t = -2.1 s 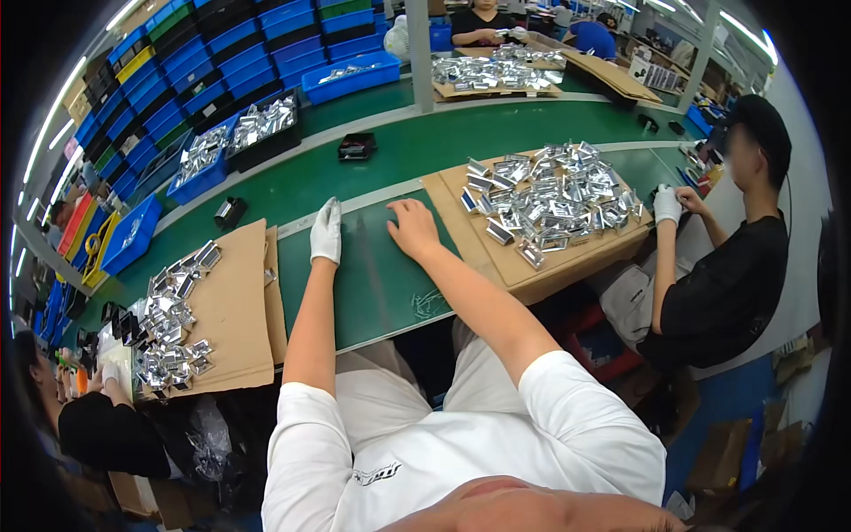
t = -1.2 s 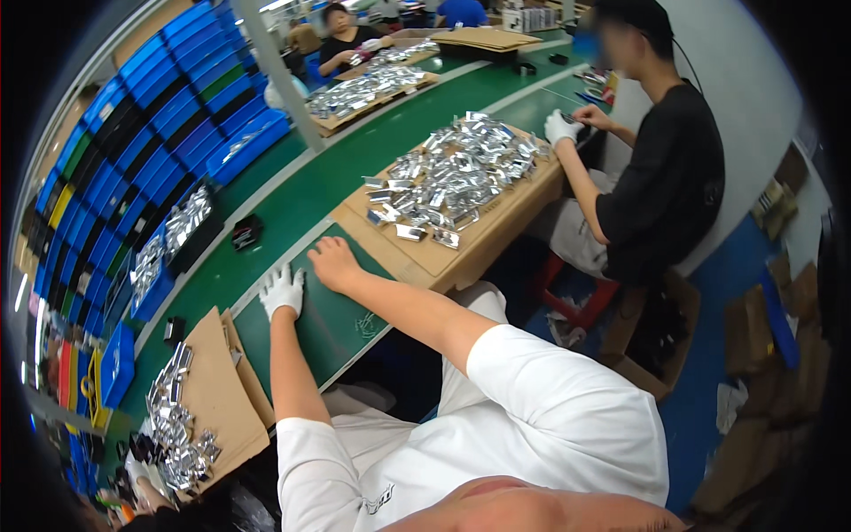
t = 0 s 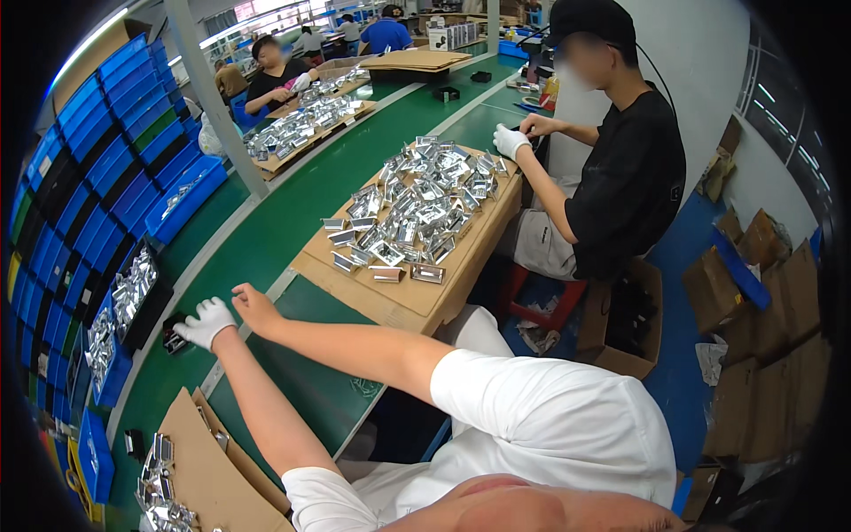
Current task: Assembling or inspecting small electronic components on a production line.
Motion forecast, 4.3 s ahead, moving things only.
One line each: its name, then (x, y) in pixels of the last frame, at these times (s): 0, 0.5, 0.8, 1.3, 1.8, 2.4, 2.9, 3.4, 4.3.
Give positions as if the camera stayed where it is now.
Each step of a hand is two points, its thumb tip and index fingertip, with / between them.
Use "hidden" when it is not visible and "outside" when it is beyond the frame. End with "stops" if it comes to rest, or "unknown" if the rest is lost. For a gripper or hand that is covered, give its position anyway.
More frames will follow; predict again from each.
left hand: (176, 317)/(182, 304) (182, 328)/(190, 315) (179, 323)/(184, 312) (177, 330)/(178, 305) (183, 301)/(187, 265) (191, 274)/(201, 232) (187, 277)/(192, 241) (201, 310)/(200, 293) (209, 306)/(208, 290)
right hand: (235, 301)/(236, 293) (227, 329)/(232, 327) (227, 334)/(229, 332) (229, 354)/(228, 354) (224, 317)/(219, 320) (219, 310)/(211, 311) (226, 305)/(218, 306) (227, 338)/(216, 306) (234, 341)/(220, 301)

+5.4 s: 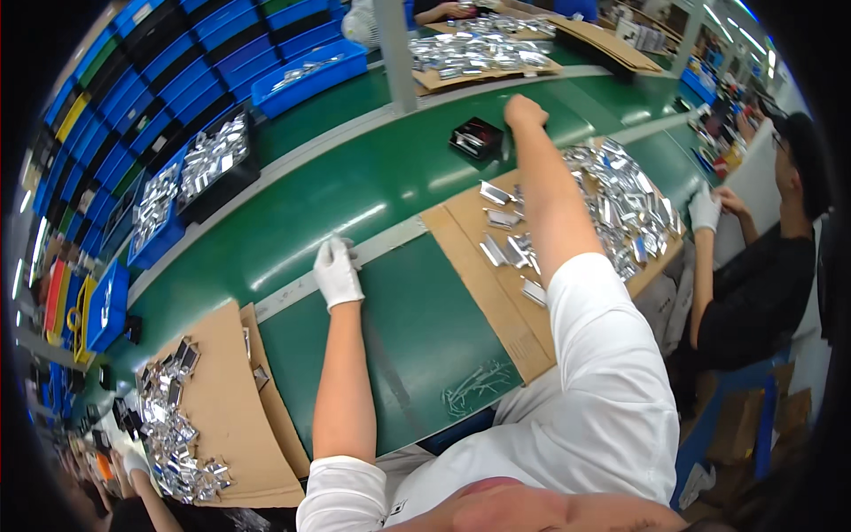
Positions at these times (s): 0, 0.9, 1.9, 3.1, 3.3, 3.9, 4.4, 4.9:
black plastic housing with wired circuit board: (631, 120) (631, 120) (404, 311) (390, 302) (391, 299) (399, 304) (393, 292) (396, 292)
left hand: (333, 237)/(349, 244) (285, 276)/(295, 268) (381, 296)/(374, 290) (358, 289)/(354, 273) (333, 284)/(323, 269) (399, 329)/(369, 293) (386, 317)/(365, 280) (378, 322)/(368, 304)
right hand: (514, 106)/(516, 112) (389, 256)/(370, 244) (378, 289)/(377, 281) (386, 281)/(385, 268) (387, 278)/(382, 272) (385, 283)/(380, 277) (392, 285)/(385, 281) (389, 284)/(386, 273)

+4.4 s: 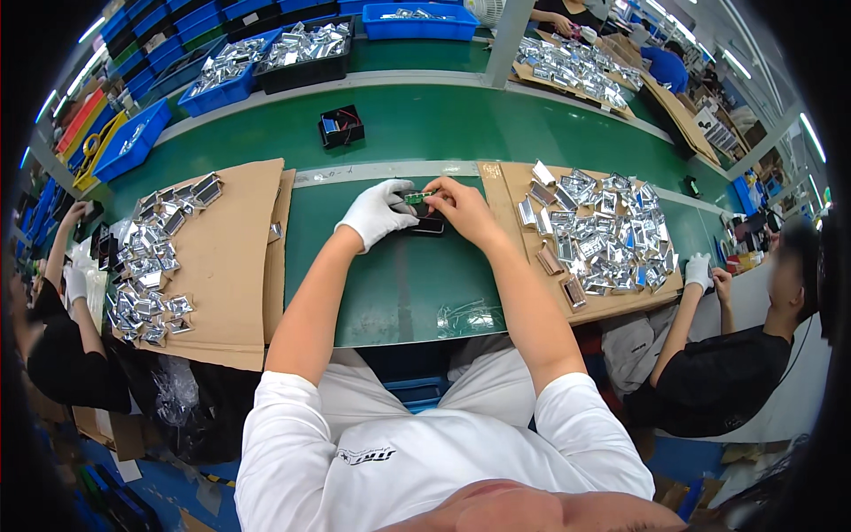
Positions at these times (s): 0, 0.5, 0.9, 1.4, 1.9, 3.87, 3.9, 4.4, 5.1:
black plastic housing with wired circuit board: (423, 215) (421, 219) (410, 216) stops
chrome reflector: hidden hidden hidden (230, 210) (399, 166) (400, 187) stops
left hand: (415, 226)/(408, 190) (414, 219)/(410, 202) (173, 319)/(174, 305) (245, 227)/(243, 224) (381, 171)/(380, 162) (385, 199)/(391, 176) (386, 200)/(392, 176) (386, 199)/(390, 180) (386, 203)/(387, 191)
right hand: (431, 203)/(426, 197) (427, 202)/(429, 193) (430, 192)/(427, 184) (423, 201)/(416, 194) (414, 206)/(416, 202) (419, 237)/(421, 167) (419, 237)/(421, 167) (421, 238)/(416, 171) (421, 233)/(411, 189)

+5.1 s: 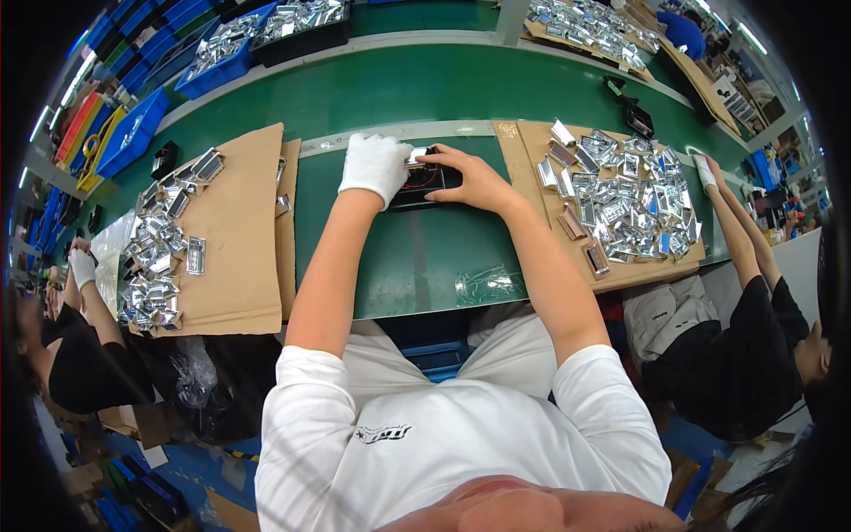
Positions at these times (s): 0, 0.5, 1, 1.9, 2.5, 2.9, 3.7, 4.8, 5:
black plastic housing with wired circuit board: (418, 185) (425, 177) (242, 103) stops
chrome reflector: (415, 157) (425, 155) (243, 110) stops
black plastic housing with wired circuit board: (616, 88) (616, 88) (616, 88) (424, 132) (425, 136) (442, 165) (428, 185) (433, 187) (434, 187)
left hand: (398, 170)/(398, 158) (387, 129)/(382, 116) (407, 150)/(404, 143) (398, 151)/(403, 138) (416, 160)/(417, 154) (402, 141)/(400, 122) (301, 187)/(300, 167) (407, 153)/(406, 147) (409, 156)/(408, 148)
right hand: (436, 200)/(423, 154) (438, 203)/(430, 163) (515, 81)/(518, 67) (464, 128)/(458, 114) (443, 149)/(451, 155) (450, 153)/(445, 145) (446, 166)/(443, 151) (439, 179)/(448, 176) (438, 180)/(447, 176)

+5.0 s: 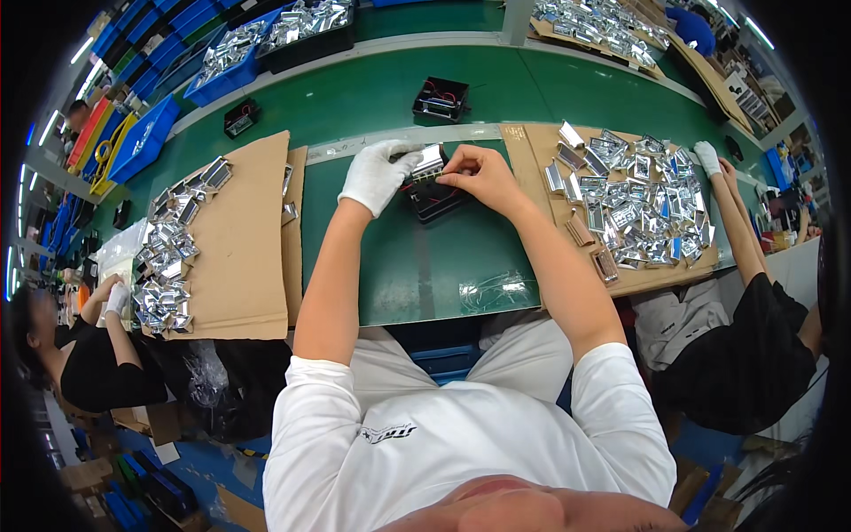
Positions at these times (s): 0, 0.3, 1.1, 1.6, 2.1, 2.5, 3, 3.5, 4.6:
chrome reflector: (425, 162) (425, 158) (426, 150) (427, 150) (426, 147) (432, 151) (434, 156) (425, 161) (441, 181)
left hand: (413, 160)/(413, 151) (419, 172)/(414, 147) (419, 166)/(422, 137) (423, 165)/(423, 137) (419, 166)/(424, 137) (420, 162)/(420, 144) (420, 170)/(419, 157) (417, 177)/(415, 154) (411, 169)/(412, 150)
right hand: (443, 183)/(452, 179) (443, 185)/(445, 156) (444, 203)/(446, 127) (444, 203)/(444, 125) (442, 204)/(445, 126) (442, 206)/(435, 147) (442, 203)/(437, 157) (439, 206)/(441, 154) (444, 194)/(433, 173)

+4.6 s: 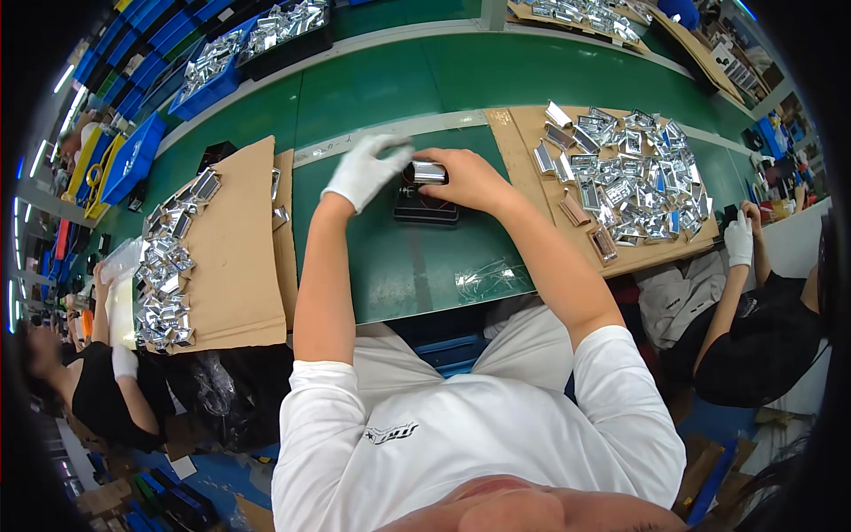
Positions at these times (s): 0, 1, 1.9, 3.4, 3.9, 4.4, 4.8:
black plastic housing with wired circuit board: (427, 199) (427, 203) (416, 202) (420, 206) (413, 206) stops
chrome reflector: (428, 172) (423, 170) (415, 169) (419, 174) (411, 171) stops
left hand: (397, 162)/(396, 143) (399, 185)/(398, 184) (386, 176)/(384, 177) (400, 191)/(395, 188) (389, 179)/(393, 175) stops

